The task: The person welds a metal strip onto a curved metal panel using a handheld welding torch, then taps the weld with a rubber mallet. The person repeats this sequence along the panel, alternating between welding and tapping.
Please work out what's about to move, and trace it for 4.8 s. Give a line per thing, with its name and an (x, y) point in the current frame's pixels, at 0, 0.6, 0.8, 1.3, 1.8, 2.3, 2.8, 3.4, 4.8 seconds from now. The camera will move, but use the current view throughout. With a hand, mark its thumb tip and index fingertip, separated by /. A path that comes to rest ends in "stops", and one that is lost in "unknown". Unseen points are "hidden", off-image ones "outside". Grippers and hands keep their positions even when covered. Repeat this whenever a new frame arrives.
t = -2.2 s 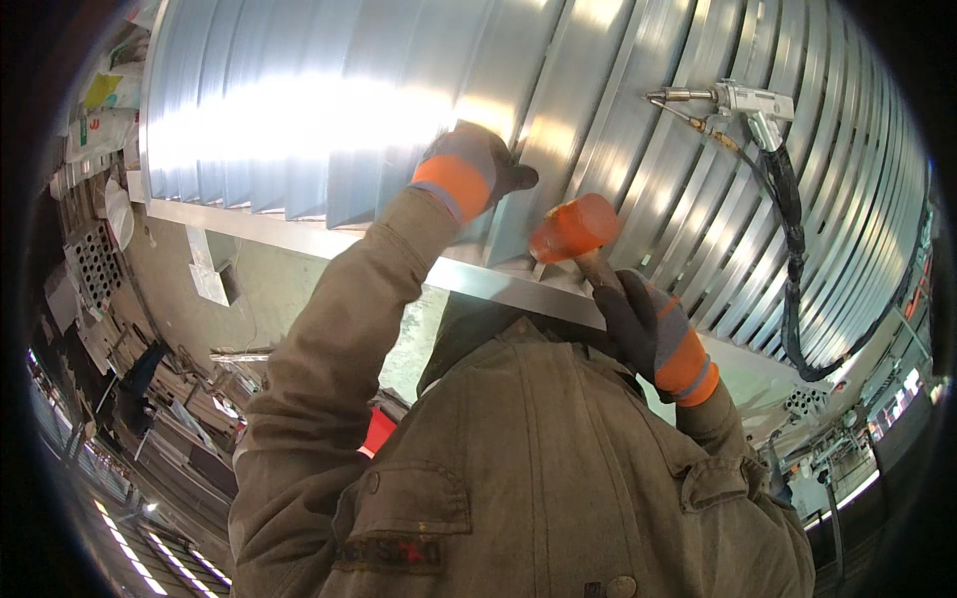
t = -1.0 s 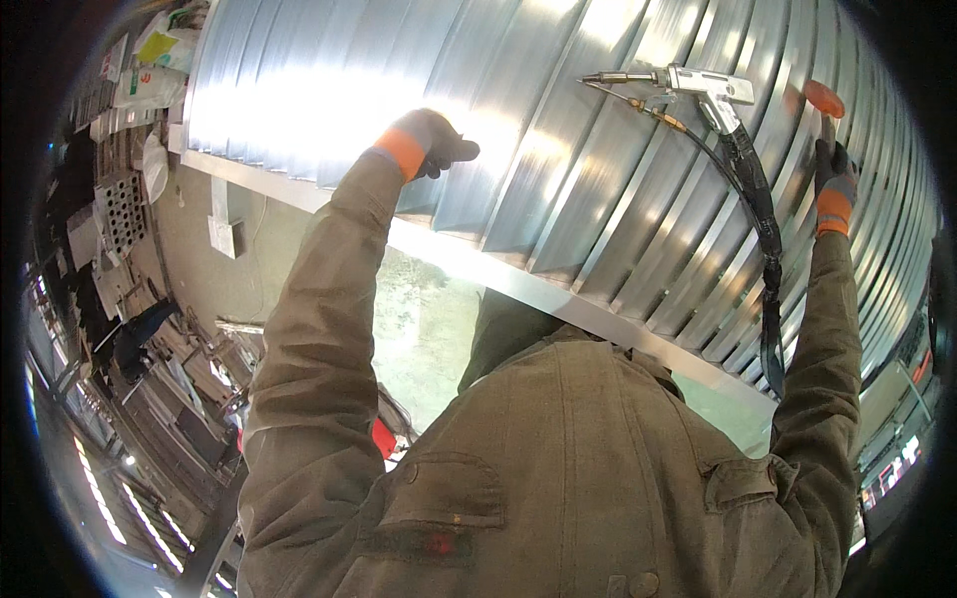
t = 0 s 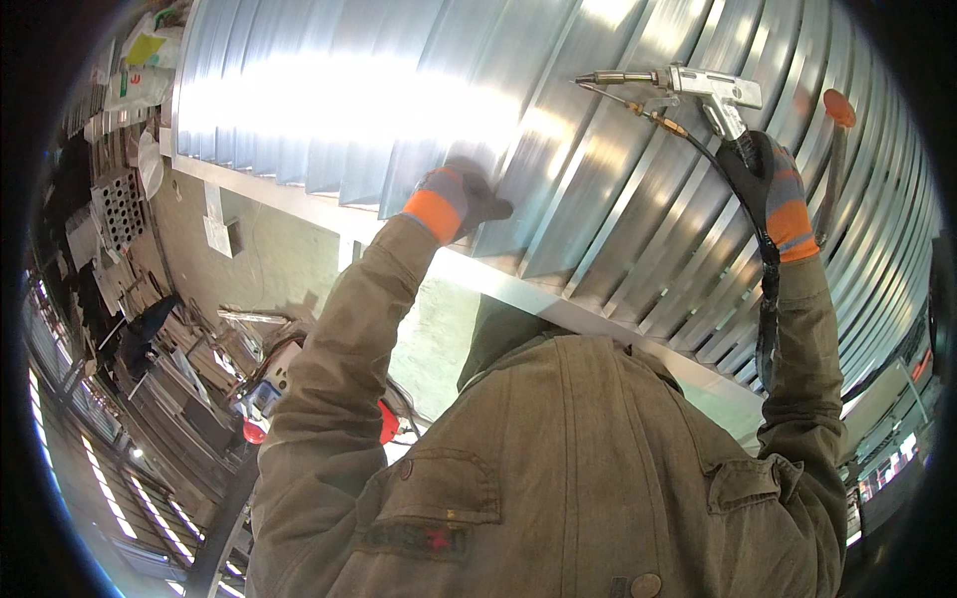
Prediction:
orange rubber mallet: (839, 130) (834, 125) (834, 124) (610, 275) (577, 289) (567, 297) (598, 288) (598, 288) (829, 153)
left hand: (506, 209)/(473, 209) (503, 208)/(475, 199) (507, 206)/(471, 203) (507, 207)/(475, 202) (507, 208)/(475, 208) (505, 203)/(468, 208) (544, 214)/(509, 214) (556, 221)/(525, 212) (412, 155)/(385, 166)
right hand: (729, 153)/(740, 138) (838, 157)/(835, 155) (825, 147)/(832, 149) (650, 323)/(645, 304) (599, 343)/(594, 324) (597, 345)/(592, 321) (616, 347)/(609, 328) (622, 326)/(622, 309) (729, 151)/(747, 139)

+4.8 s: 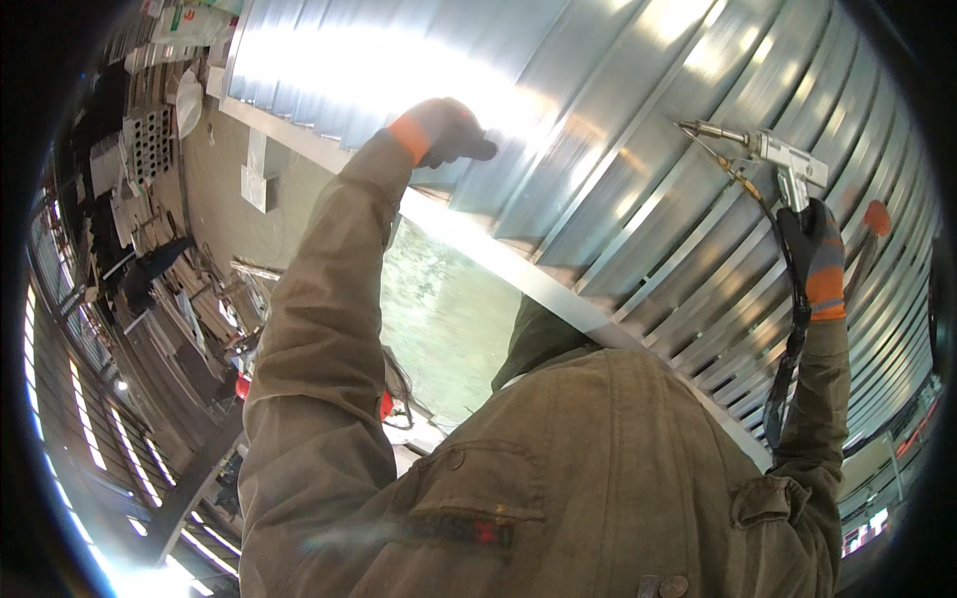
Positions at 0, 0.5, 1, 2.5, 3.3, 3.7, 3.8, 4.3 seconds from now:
silver handheld welding torch: (787, 158) (731, 259) (547, 227) (517, 212) (525, 213) (529, 211) (527, 212) (515, 214)
right hand: (784, 215)/(800, 205) (756, 313)/(750, 266) (600, 261)/(595, 228) (555, 247)/(556, 222) (564, 249)/(557, 221) (565, 251)/(561, 224) (562, 249)/(558, 223) (553, 247)/(553, 224)

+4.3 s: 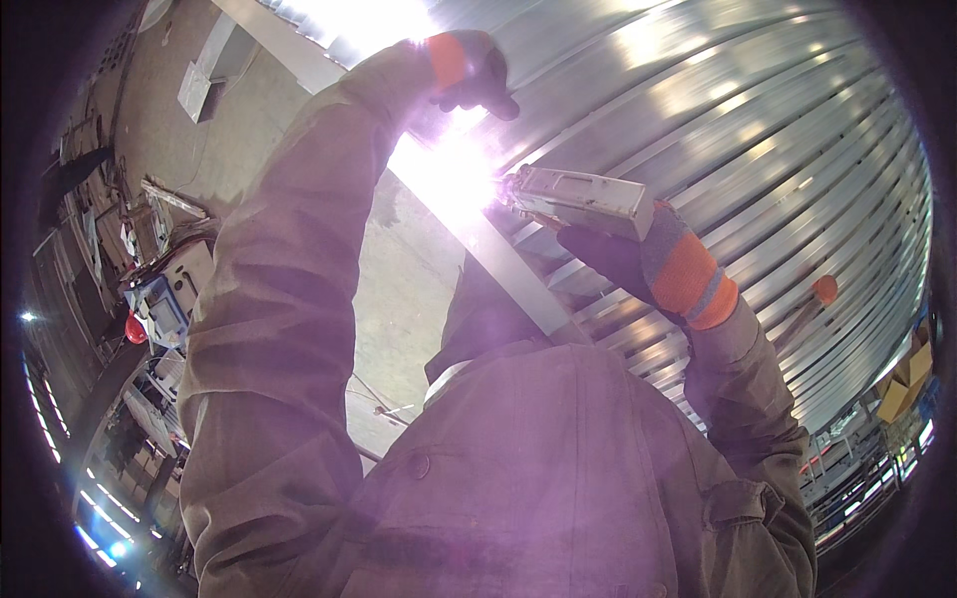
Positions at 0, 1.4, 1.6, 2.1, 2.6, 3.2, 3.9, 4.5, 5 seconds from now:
silver handheld welding torch: (579, 197) (662, 270) (650, 264) (617, 252) (609, 253) (622, 250) (625, 251) (619, 253) (613, 245)
left hand: (508, 112)/(479, 100) (541, 175)/(508, 161) (538, 172)/(508, 157) (535, 171)/(504, 158) (538, 167)/(506, 159) (536, 163)/(496, 155) (540, 165)/(504, 157) (544, 164)/(503, 158) (550, 162)/(513, 157)
right hand: (567, 239)/(563, 213) (644, 314)/(638, 275) (637, 306)/(631, 268) (610, 293)/(602, 261) (608, 295)/(600, 265) (629, 273)/(605, 242) (628, 286)/(608, 251) (626, 287)/(605, 258) (602, 282)/(586, 248)

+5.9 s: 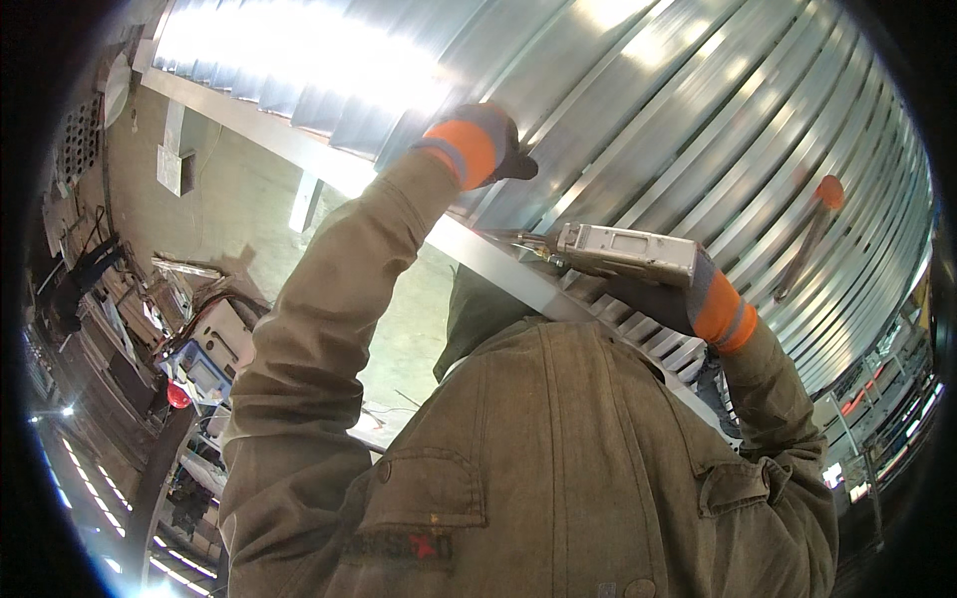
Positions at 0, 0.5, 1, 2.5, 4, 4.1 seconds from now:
silver handheld welding torch: (622, 251) (606, 245) (605, 245) (617, 246) (669, 295) (663, 292)
left hand: (532, 170)/(489, 166) (527, 170)/(491, 170) (526, 168)/(491, 167) (522, 168)/(493, 162) (572, 188)/(530, 179) (570, 189)/(527, 180)
right hand: (627, 299)/(611, 257) (608, 286)/(593, 257) (604, 286)/(585, 256) (660, 252)/(592, 244) (667, 336)/(660, 299) (664, 333)/(656, 296)

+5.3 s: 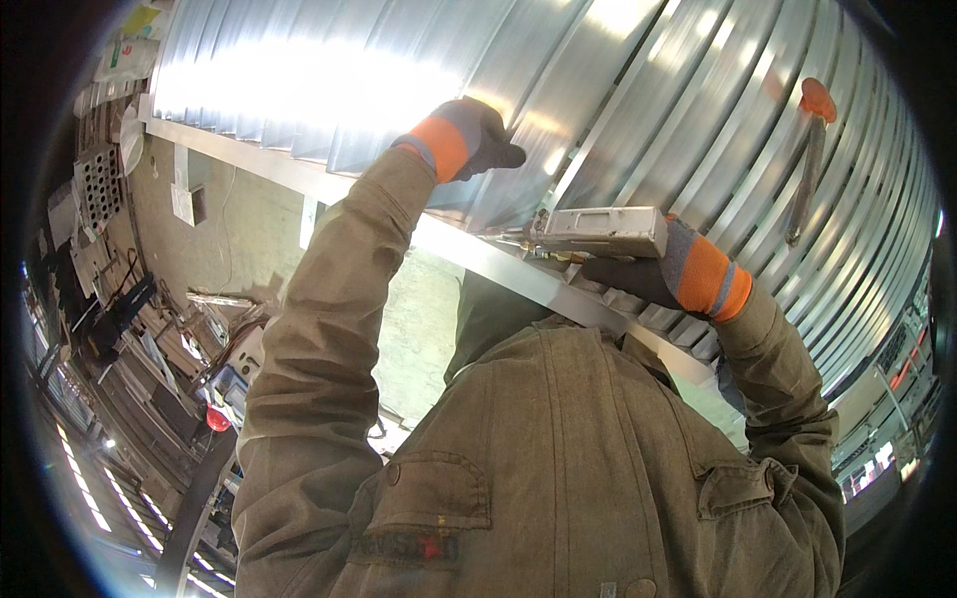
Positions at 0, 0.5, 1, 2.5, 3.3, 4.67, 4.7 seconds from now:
silver handheld welding torch: (600, 230) (595, 230) (598, 230) (589, 235) (687, 273) (850, 190) (850, 190)
left hand: (519, 154)/(484, 163) (520, 156)/(486, 156) (522, 155)/(492, 157) (522, 158)/(496, 157) (573, 190)/(534, 190) stops
right hand: (595, 275)/(582, 240) (616, 244)/(568, 233) (617, 251)/(568, 234) (606, 273)/(588, 245) (676, 312)/(661, 276) (836, 201)/(852, 204) (837, 201)/(851, 205)

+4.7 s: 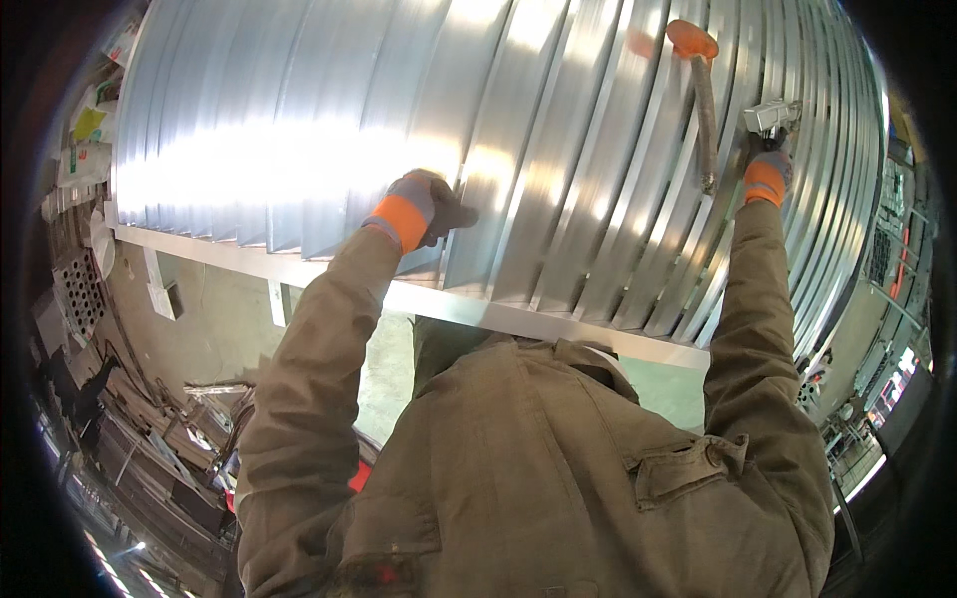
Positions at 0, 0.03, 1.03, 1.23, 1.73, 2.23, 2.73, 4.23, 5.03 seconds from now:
orange rubber mallet: (698, 64) (698, 64) (555, 313) (535, 315) (541, 313) (553, 305) (569, 306) (805, 166) (806, 140)
silver handheld welding torch: (770, 118) (770, 118) (770, 118) (770, 118) (770, 118) (770, 118) (770, 118) (770, 118) (756, 83)
left hand: (477, 218)/(444, 223) (477, 218)/(444, 224) (475, 218)/(449, 224) (475, 217)/(448, 225) (475, 217)/(448, 225) (473, 213)/(443, 226) (478, 206)/(446, 219) (394, 279)/(390, 275) (490, 421)/(489, 421)
right hand: (759, 134)/(777, 131) (760, 135)/(777, 132) (572, 371)/(581, 342) (560, 376)/(569, 340) (559, 374)/(570, 341) (557, 369)/(573, 336) (571, 365)/(585, 331) (789, 180)/(808, 177) (746, 94)/(754, 89)

